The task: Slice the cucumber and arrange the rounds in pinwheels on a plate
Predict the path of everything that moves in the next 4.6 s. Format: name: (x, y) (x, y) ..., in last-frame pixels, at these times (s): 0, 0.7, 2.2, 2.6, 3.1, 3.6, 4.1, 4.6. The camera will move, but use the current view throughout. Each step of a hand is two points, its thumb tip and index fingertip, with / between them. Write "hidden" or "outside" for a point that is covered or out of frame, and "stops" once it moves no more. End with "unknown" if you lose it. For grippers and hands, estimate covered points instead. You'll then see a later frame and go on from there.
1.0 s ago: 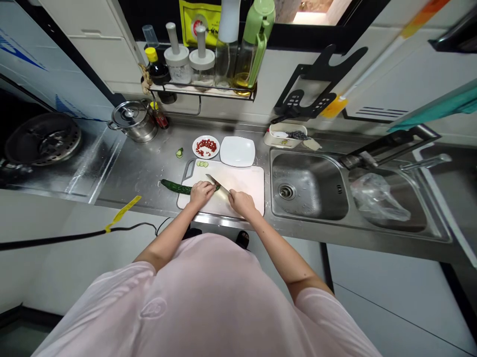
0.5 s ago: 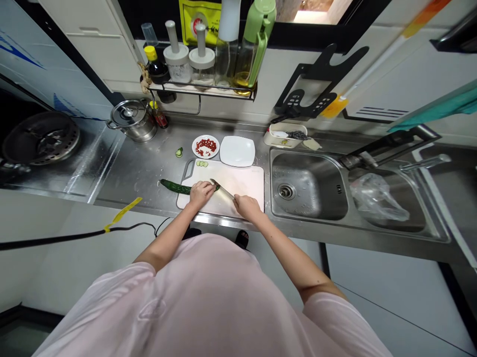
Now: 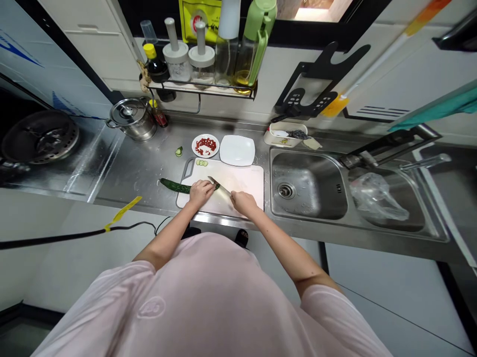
right hand: (232, 197)/(233, 198) (227, 193)/(228, 194) (227, 194)/(228, 195) (224, 191)/(224, 191) (228, 194)/(228, 195) (225, 192)/(225, 192) (227, 194)/(227, 195) (231, 196)/(230, 197)

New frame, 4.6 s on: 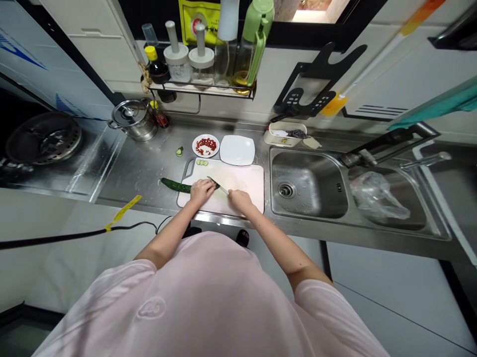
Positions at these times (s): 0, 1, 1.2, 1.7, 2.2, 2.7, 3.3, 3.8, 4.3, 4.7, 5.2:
kitchen knife with black handle: (224, 191) (231, 196) (231, 197) (234, 197) (232, 195) (229, 192) (232, 193) (238, 193) (240, 192) (240, 193) (239, 188)
thin cucumber round: hidden hidden hidden hidden hidden (225, 186) (225, 183) (208, 167) (208, 163) stops
left hand: (215, 187)/(216, 186) (215, 187)/(216, 187) (215, 187)/(215, 186) (215, 187)/(216, 187) (214, 187)/(216, 187) (207, 180)/(207, 178) (224, 184)/(226, 181) (207, 168)/(207, 165) (204, 165)/(206, 161) stops
right hand: (231, 196)/(231, 196) (236, 201)/(237, 202) (239, 203)/(238, 203) (240, 203)/(242, 204) (237, 201)/(239, 202) (235, 201)/(235, 196) (235, 201)/(237, 191) (244, 203)/(246, 197) (245, 202)/(247, 196) (245, 202)/(247, 197) (245, 198)/(244, 196)

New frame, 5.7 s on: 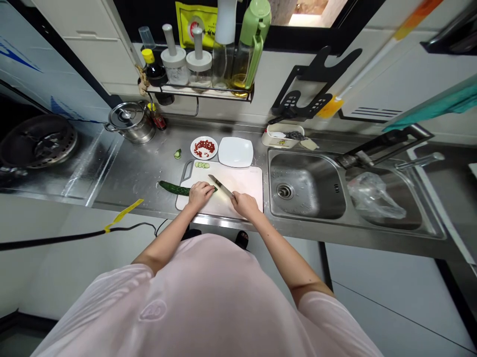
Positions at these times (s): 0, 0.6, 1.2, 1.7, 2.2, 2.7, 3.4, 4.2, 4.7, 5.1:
kitchen knife with black handle: (227, 191) (223, 192) (228, 197) (226, 194) (220, 190) (215, 186) (220, 190) (224, 195) (219, 189) (216, 188)
right hand: (233, 197)/(234, 198) (229, 198)/(231, 198) (234, 202)/(235, 203) (232, 200)/(233, 201) (227, 196)/(228, 197) (221, 191)/(222, 192) (225, 195)/(226, 196) (230, 199)/(230, 200) (226, 195)/(225, 195) (223, 192)/(222, 193)

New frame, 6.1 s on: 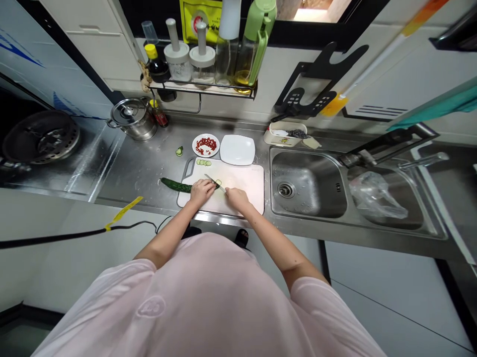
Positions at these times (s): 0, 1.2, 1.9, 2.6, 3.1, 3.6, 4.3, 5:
kitchen knife with black handle: (221, 188) (226, 193) (235, 200) (243, 196) stops
thin cucumber round: (218, 182) (218, 182) (218, 182) (219, 183) (220, 182) (219, 178) (212, 163) (212, 163)
left hand: (215, 188)/(216, 187) (215, 188)/(216, 187) (214, 187)/(215, 185) (216, 179)/(216, 178) (218, 182)/(219, 181) (216, 178)/(218, 175) (207, 163)/(209, 160) (206, 162)/(209, 160)
right hand: (229, 194)/(227, 194) (233, 198)/(232, 198) (243, 208)/(243, 208) (249, 206)/(250, 208) (248, 203)/(249, 204) stops

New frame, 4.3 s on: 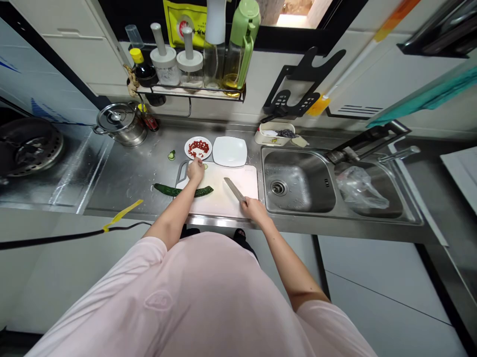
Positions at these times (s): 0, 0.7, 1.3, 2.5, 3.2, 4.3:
kitchen knife with black handle: (237, 193) (238, 193) (238, 195) (221, 193) stops
left hand: (201, 166)/(202, 163) (199, 165)/(202, 163) (205, 184)/(206, 182) (210, 190)/(210, 189) stops
right hand: (243, 202)/(244, 204) (244, 203)/(245, 204) (244, 206)/(244, 202) (228, 199)/(229, 201) (227, 199)/(229, 201) (224, 197)/(226, 198)

